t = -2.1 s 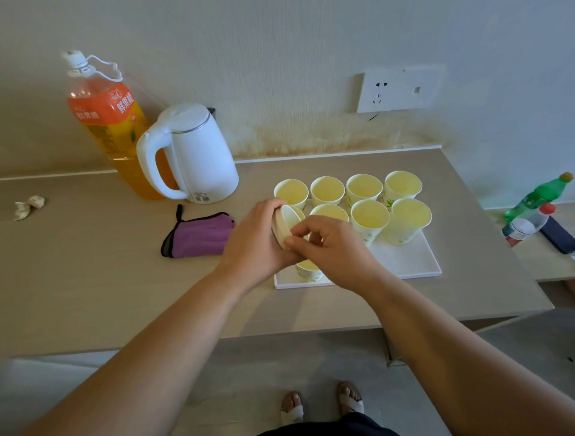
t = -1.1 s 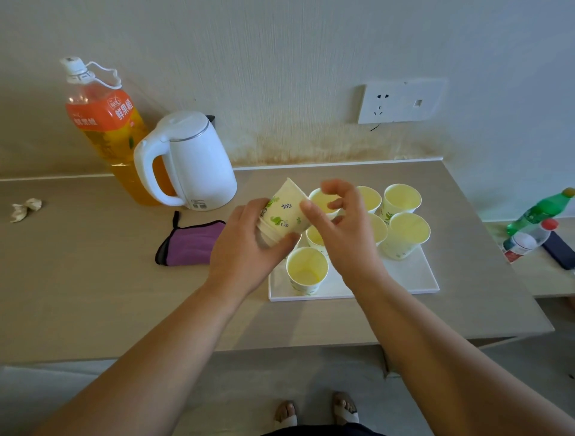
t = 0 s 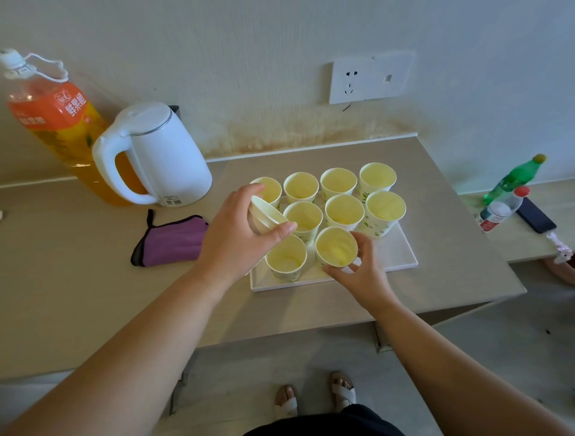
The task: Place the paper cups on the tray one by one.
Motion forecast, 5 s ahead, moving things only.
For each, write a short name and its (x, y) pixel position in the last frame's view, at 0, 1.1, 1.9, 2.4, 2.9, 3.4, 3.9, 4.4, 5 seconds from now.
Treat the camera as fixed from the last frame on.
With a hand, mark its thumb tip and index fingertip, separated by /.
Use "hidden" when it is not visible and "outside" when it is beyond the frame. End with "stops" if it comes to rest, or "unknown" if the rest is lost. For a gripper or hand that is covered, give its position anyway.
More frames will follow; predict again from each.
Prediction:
paper cup with green print: (268, 213) (291, 205) (300, 194) (297, 180) (304, 182) (299, 169) (386, 160) (381, 241) (375, 244)
paper cup with green print: (262, 223) (287, 219) (298, 206) (297, 191) (304, 197) (287, 198) (301, 197) (311, 203) (313, 213)
left hand: (294, 224)/(267, 184) (316, 227)/(288, 180) (322, 201)/(290, 156) (324, 184)/(286, 160) (324, 194)/(286, 151) (317, 198)/(281, 165) (334, 203)/(294, 166) (344, 209)/(302, 166) (345, 221)/(303, 178)
right hand: (322, 268)/(345, 234) (296, 211)/(300, 219) (303, 187)/(307, 196) (315, 174)/(315, 183) (308, 164)/(315, 181) (316, 152)/(334, 142) (386, 167)/(396, 148) (368, 260)/(390, 223) (363, 264)/(384, 228)

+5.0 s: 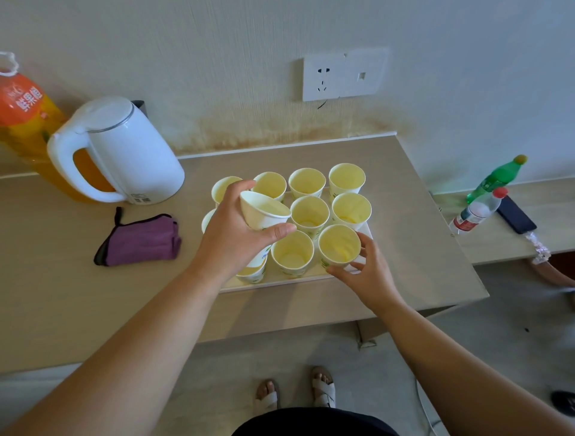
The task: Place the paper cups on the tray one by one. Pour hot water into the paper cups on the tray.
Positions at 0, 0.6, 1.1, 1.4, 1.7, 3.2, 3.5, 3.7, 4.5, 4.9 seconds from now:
paper cup with green print: (262, 218) (260, 200) (211, 147) (193, 144) (189, 150) (181, 153) (181, 153) (181, 153) hidden hidden
white electric kettle: (126, 153) (126, 153) (126, 153) (126, 153) (126, 153) (128, 156) (110, 148) (94, 138) (119, 200) (129, 192)
left hand: (295, 227)/(258, 181) (291, 228)/(246, 156) (175, 199)/(167, 188) (173, 213)/(167, 202) (172, 213)/(173, 201) (89, 145)/(78, 151) (52, 124)/(34, 118) (23, 98)/outside (48, 143)/(28, 137) (77, 133)/(60, 132)
right hand: (324, 267)/(348, 231) (241, 230)/(263, 176) (199, 159)/(217, 120) (191, 158)/(203, 121) (186, 163)/(201, 130) (139, 129)/(134, 128) (127, 109)/(122, 114) (109, 79)/(125, 100) (117, 135)/(102, 113) (136, 135)/(131, 115)

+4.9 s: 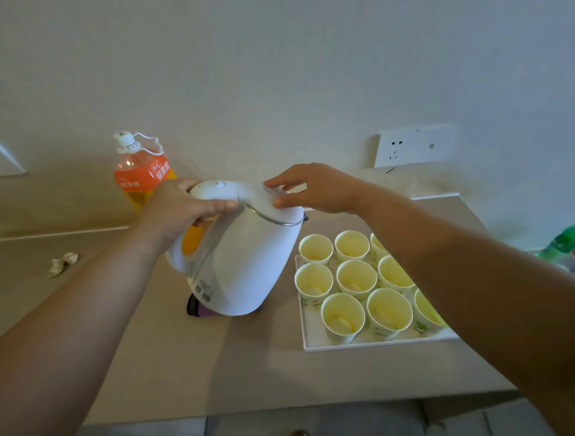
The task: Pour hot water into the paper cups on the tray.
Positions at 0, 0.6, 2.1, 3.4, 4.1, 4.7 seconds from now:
white electric kettle: (243, 248) (249, 249) (242, 246) (233, 234) (231, 230) (232, 227)
left hand: (242, 204)/(223, 202) (256, 206)/(240, 201) (260, 204)/(241, 194) (248, 188)/(226, 183) (246, 183)/(222, 178) (248, 177)/(222, 173)
right hand: (272, 203)/(263, 186) (285, 212)/(278, 196) (285, 209)/(276, 191) (278, 199)/(271, 179) (278, 195)/(271, 175) (280, 191)/(271, 171)

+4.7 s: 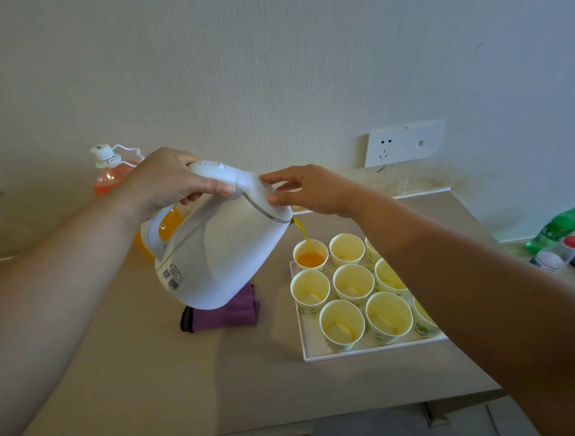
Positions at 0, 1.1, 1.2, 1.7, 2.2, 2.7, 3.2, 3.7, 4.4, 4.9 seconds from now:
white electric kettle: (222, 238) (223, 234) (223, 235) (224, 234) (241, 246) (256, 245) (265, 215) (280, 214) (276, 218) (273, 214)
left hand: (235, 189)/(207, 186) (236, 183)/(212, 182) (236, 183)/(212, 182) (239, 182)/(211, 181) (252, 207)/(229, 201) (265, 211)/(248, 202) (282, 176)/(254, 171) (303, 178)/(270, 170) (302, 179)/(270, 174) (301, 178)/(265, 166)
right hand: (269, 201)/(260, 180) (272, 197)/(261, 176) (272, 197)/(261, 176) (273, 196)/(262, 175) (280, 211)/(271, 192) (287, 213)/(281, 195) (308, 184)/(301, 164) (324, 188)/(317, 169) (320, 193)/(314, 173) (320, 188)/(312, 168)

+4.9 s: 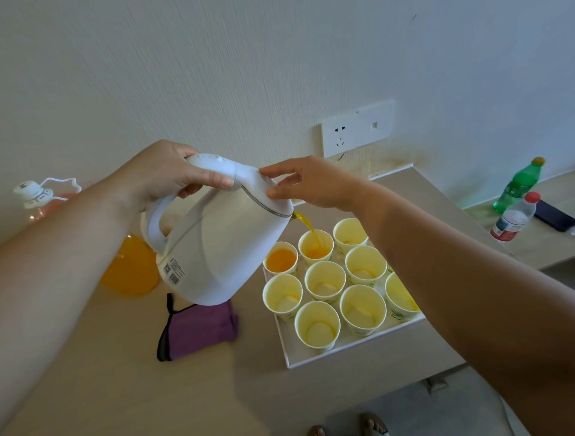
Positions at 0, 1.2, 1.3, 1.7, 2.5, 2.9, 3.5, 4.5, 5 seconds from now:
white electric kettle: (221, 231) (214, 229) (213, 230) (213, 228) (215, 228) (214, 229) (216, 230) (236, 233) (221, 243)
left hand: (241, 190)/(201, 182) (234, 179)/(196, 178) (235, 181)/(198, 178) (235, 177)/(196, 175) (233, 174)/(198, 175) (234, 174)/(200, 175) (238, 176)/(205, 177) (252, 188)/(212, 188) (215, 198)/(182, 202)
right hand: (268, 194)/(259, 172) (265, 190)/(255, 168) (266, 190)/(254, 168) (266, 187)/(255, 165) (265, 187)/(254, 167) (266, 189)/(254, 169) (269, 189)/(257, 169) (273, 193)/(263, 174) (248, 194)/(238, 171)

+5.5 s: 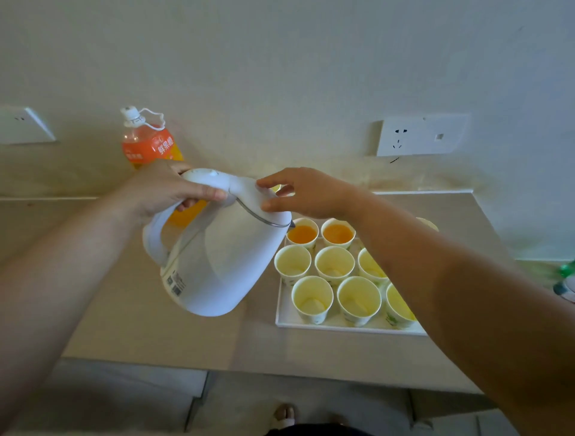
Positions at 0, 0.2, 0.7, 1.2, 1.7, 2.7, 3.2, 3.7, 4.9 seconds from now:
white electric kettle: (221, 244) (218, 258) (214, 264) (206, 268) (196, 264) (182, 252) (174, 250) (171, 246) (169, 243)
left hand: (228, 200)/(207, 193) (235, 211)/(209, 207) (238, 220)/(213, 216) (236, 224)/(213, 218) (228, 217)/(197, 211) (215, 195)/(185, 192) (209, 193)/(175, 189) (208, 191)/(177, 185) (209, 187)/(182, 181)
right hand: (262, 206)/(256, 183) (261, 219)/(255, 197) (263, 232)/(257, 208) (262, 236)/(258, 212) (256, 230)/(252, 207) (248, 212)/(242, 190) (240, 211)/(235, 189) (239, 209)/(236, 187) (240, 208)/(236, 183)

